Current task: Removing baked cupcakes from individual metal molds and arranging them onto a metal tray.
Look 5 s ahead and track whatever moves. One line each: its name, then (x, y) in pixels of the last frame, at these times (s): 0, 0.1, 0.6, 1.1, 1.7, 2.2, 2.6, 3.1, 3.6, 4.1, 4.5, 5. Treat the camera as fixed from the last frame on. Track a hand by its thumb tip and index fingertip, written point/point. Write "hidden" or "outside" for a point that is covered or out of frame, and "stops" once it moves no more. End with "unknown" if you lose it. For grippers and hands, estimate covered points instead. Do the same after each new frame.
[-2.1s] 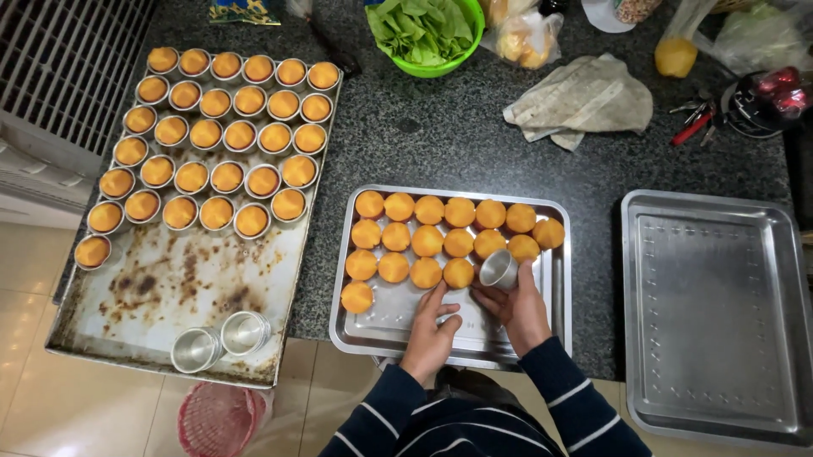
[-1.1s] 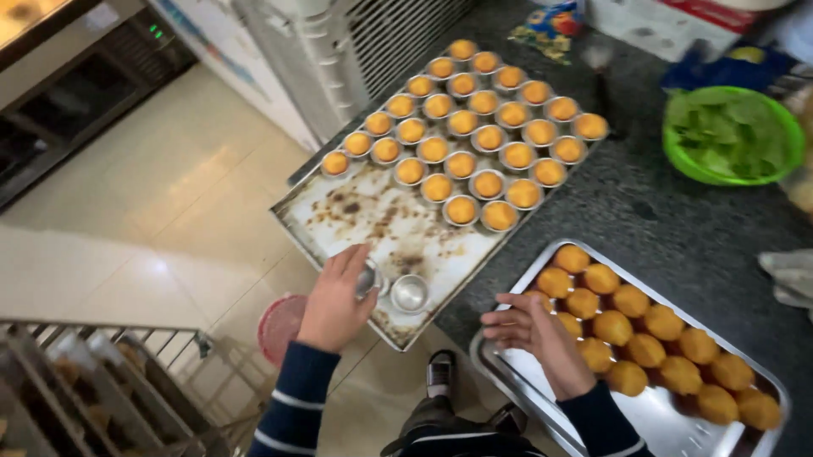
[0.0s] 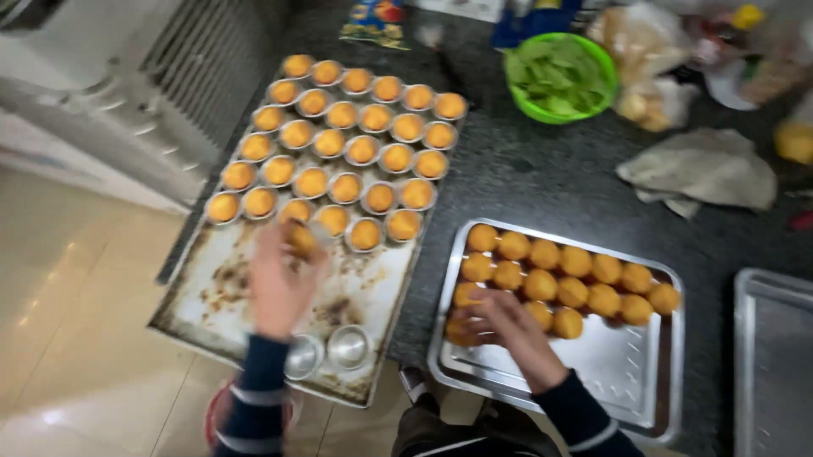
small metal mold: (305, 241) (427, 279) (644, 384) (641, 387) (677, 378) (665, 348) (666, 348) (667, 353) (515, 359) (303, 355) stops
golden cupcake: (299, 240) (413, 280) (637, 385) (627, 388) (624, 376) (608, 340) (596, 335) stops
left hand: (319, 250)/(300, 232) (434, 297)/(414, 273) (618, 363)/(636, 362) (612, 369)/(627, 371) (626, 395)/(607, 347) (588, 376)/(571, 339) (587, 376)/(575, 337) (592, 382)/(576, 349) (528, 370)/(506, 325) (329, 380)/(299, 317) (248, 231)/(213, 194) (244, 219)/(218, 180)
right hand: (485, 302)/(469, 296) (500, 305)/(480, 292) (645, 386)/(639, 360) (647, 389)/(640, 360) (710, 372)/(650, 365) (702, 346)/(639, 327) (702, 343)/(639, 326) (703, 350)/(640, 338) (546, 328)/(503, 334) (506, 301)/(470, 310) (530, 290)/(493, 297) (576, 293)/(544, 293)

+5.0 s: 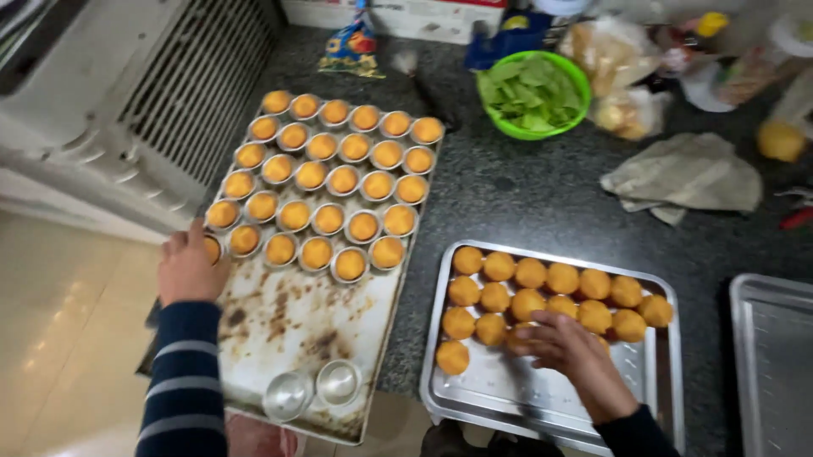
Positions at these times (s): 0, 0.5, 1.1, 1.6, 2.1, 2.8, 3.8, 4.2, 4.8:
small metal mold: (208, 249) (587, 356) (664, 408) (673, 412) (705, 410) (703, 381) (687, 378) (697, 380) (675, 387)
golden cupcake: (208, 249) (574, 354) (619, 388) (652, 413) (646, 412) (637, 370) (629, 365) stops
left hand: (228, 258)/(200, 221) (607, 384)/(599, 332) (641, 393)/(657, 393) (649, 400)/(658, 395) (653, 443)/(648, 392) (629, 410)/(602, 370) (625, 412)/(596, 366) (634, 416)/(600, 368) (678, 439)/(642, 373)
right hand: (560, 315)/(529, 316) (599, 348)/(571, 327) (657, 415)/(657, 379) (678, 414)/(669, 385) (753, 405)/(669, 395) (754, 375)/(671, 370) (739, 379)/(665, 365) (747, 380)/(667, 367) (723, 375)/(667, 376)

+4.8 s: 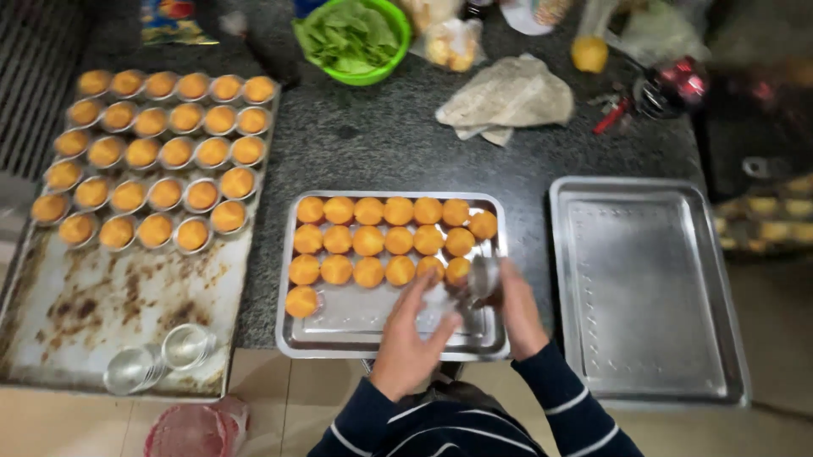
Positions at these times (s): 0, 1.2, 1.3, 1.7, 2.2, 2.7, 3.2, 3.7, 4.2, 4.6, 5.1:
small metal mold: (481, 279) (129, 368) stops
small metal mold: (192, 236) (192, 236) (192, 236) (198, 231) (351, 284) (461, 305) (517, 302) (551, 293) (535, 294) (502, 289) (505, 294)
golden cupcake: (192, 235) (192, 235) (192, 235) (259, 255) (356, 284) (424, 297) (485, 309) (483, 282) (482, 258) stops
left hand: (456, 317)/(433, 269) (134, 320)/(105, 285) (158, 277)/(139, 247) (194, 233)/(195, 214) (357, 312)/(345, 255) (435, 297)/(458, 292) (493, 306)/(497, 290) (501, 272)/(530, 235) (486, 288)/(510, 255) (446, 301)/(453, 268) (448, 310)/(453, 276)
right hand: (508, 258)/(474, 271) (317, 266)/(310, 272) (311, 264)/(306, 269) (362, 259)/(353, 264) (366, 264)/(362, 254) (447, 310)/(451, 282) (512, 300)/(510, 280) (566, 274)/(553, 273) (548, 273)/(537, 273) (514, 267)/(497, 270) (516, 273)/(502, 273)

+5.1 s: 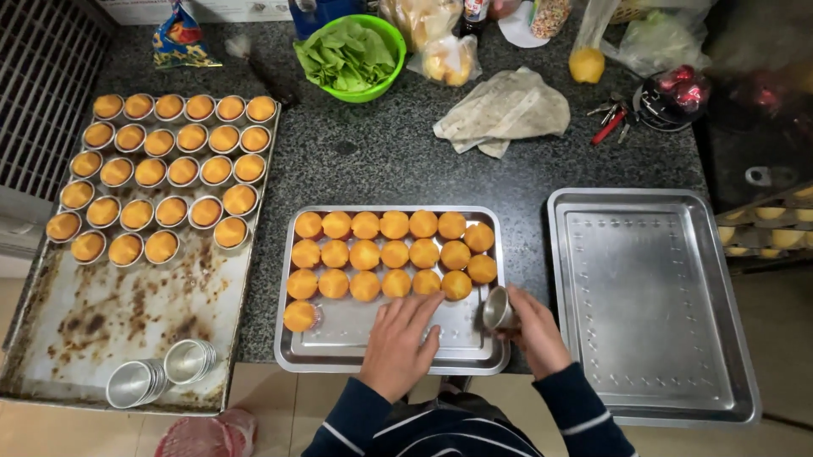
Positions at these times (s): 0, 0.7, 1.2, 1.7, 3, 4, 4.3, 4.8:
small metal mold: (499, 308) (163, 348) (183, 354) stops
small metal mold: (161, 248) (161, 248) (161, 248) (154, 237) (347, 341) (376, 322) (376, 326) (361, 314)
golden cupcake: (161, 246) (161, 246) (161, 246) hidden hidden (333, 334) (332, 333) (329, 316)
left hand: (438, 326)/(443, 292) (188, 350)/(142, 322) (199, 367)/(160, 324) (186, 250)/(155, 231) (319, 343)/(334, 324) (345, 341)/(322, 309) (329, 357)/(311, 333) (331, 355)/(321, 323)
right hand: (509, 289)/(496, 287) (350, 286)/(335, 283) (296, 282)/(290, 285) (320, 276)/(314, 276) (328, 347)/(337, 322) (380, 295)/(364, 324) (384, 297)/(361, 309) (370, 290)/(347, 295)

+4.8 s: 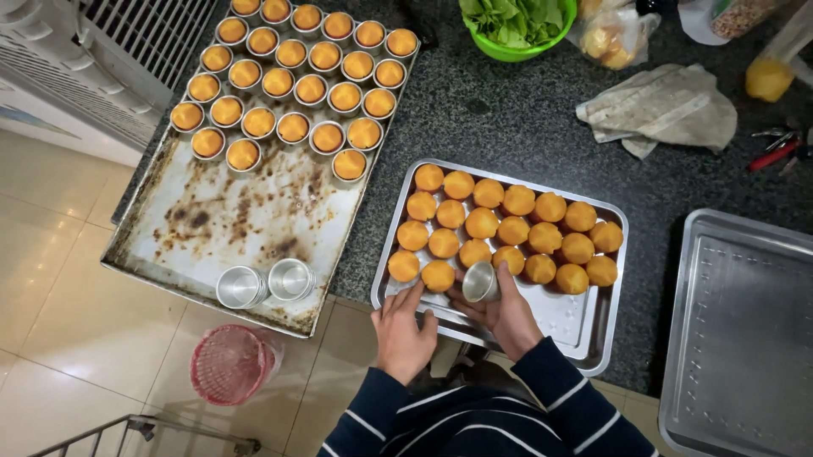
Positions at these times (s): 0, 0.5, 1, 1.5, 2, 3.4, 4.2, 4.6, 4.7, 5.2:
small metal mold: (479, 283) (476, 280) (424, 295) (244, 288) (236, 287) stops
small metal mold: (349, 165) (349, 165) (349, 165) (349, 165) (351, 161) (525, 316) (540, 311) (522, 309) (515, 304) (507, 295)
golden cupcake: (349, 164) (349, 164) (349, 164) (349, 164) (351, 159) (511, 319) (489, 306) (471, 300) (474, 294) (467, 286)
left hand: (430, 313)/(423, 280) (430, 312)/(420, 280) (438, 318)/(409, 251) (257, 304)/(230, 256) (376, 165)/(332, 151) (502, 309)/(517, 301) (492, 318)/(494, 281) (457, 328)/(459, 307) (459, 328)/(458, 300) (453, 320)/(454, 294)
right hand: (504, 262)/(466, 260) (500, 256)/(464, 261) (435, 260)/(412, 266) (438, 238)/(405, 256) (517, 236)/(477, 244) (522, 320)/(524, 294) (569, 290)/(522, 301) (553, 288)/(503, 288) (545, 282)/(502, 282) (535, 275)/(498, 273)

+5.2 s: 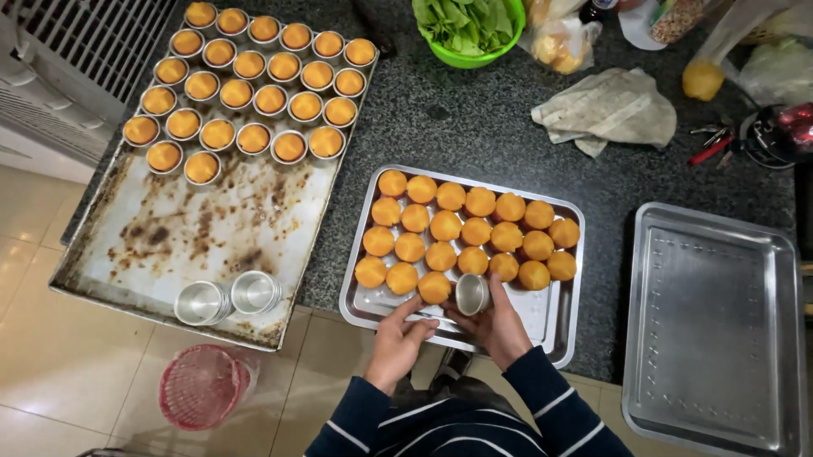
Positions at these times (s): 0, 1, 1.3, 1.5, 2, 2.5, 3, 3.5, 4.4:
small metal mold: (473, 293) (296, 280) (252, 288) stops
small metal mold: (202, 169) (202, 169) (202, 169) (202, 169) (205, 166) (330, 215) (465, 316) (516, 324) (525, 313)
golden cupcake: (202, 166) (202, 166) (202, 166) (202, 166) (205, 163) (323, 216) (452, 318) (493, 323) (480, 304)
left hand: (423, 322)/(424, 296) (302, 299)/(278, 258) (252, 312)/(238, 263) (273, 322)/(246, 252) (235, 162)/(168, 153) (335, 236)/(319, 185) (449, 312)/(453, 291) (503, 333)/(498, 305) (468, 335)/(462, 307)
right hand: (496, 271)/(463, 272) (376, 246)/(343, 271) (371, 227)/(340, 252) (383, 221)/(351, 247) (409, 221)/(375, 240) (391, 230)/(372, 231) (463, 302)/(459, 292) (521, 312)/(511, 299) (559, 289)/(515, 290)

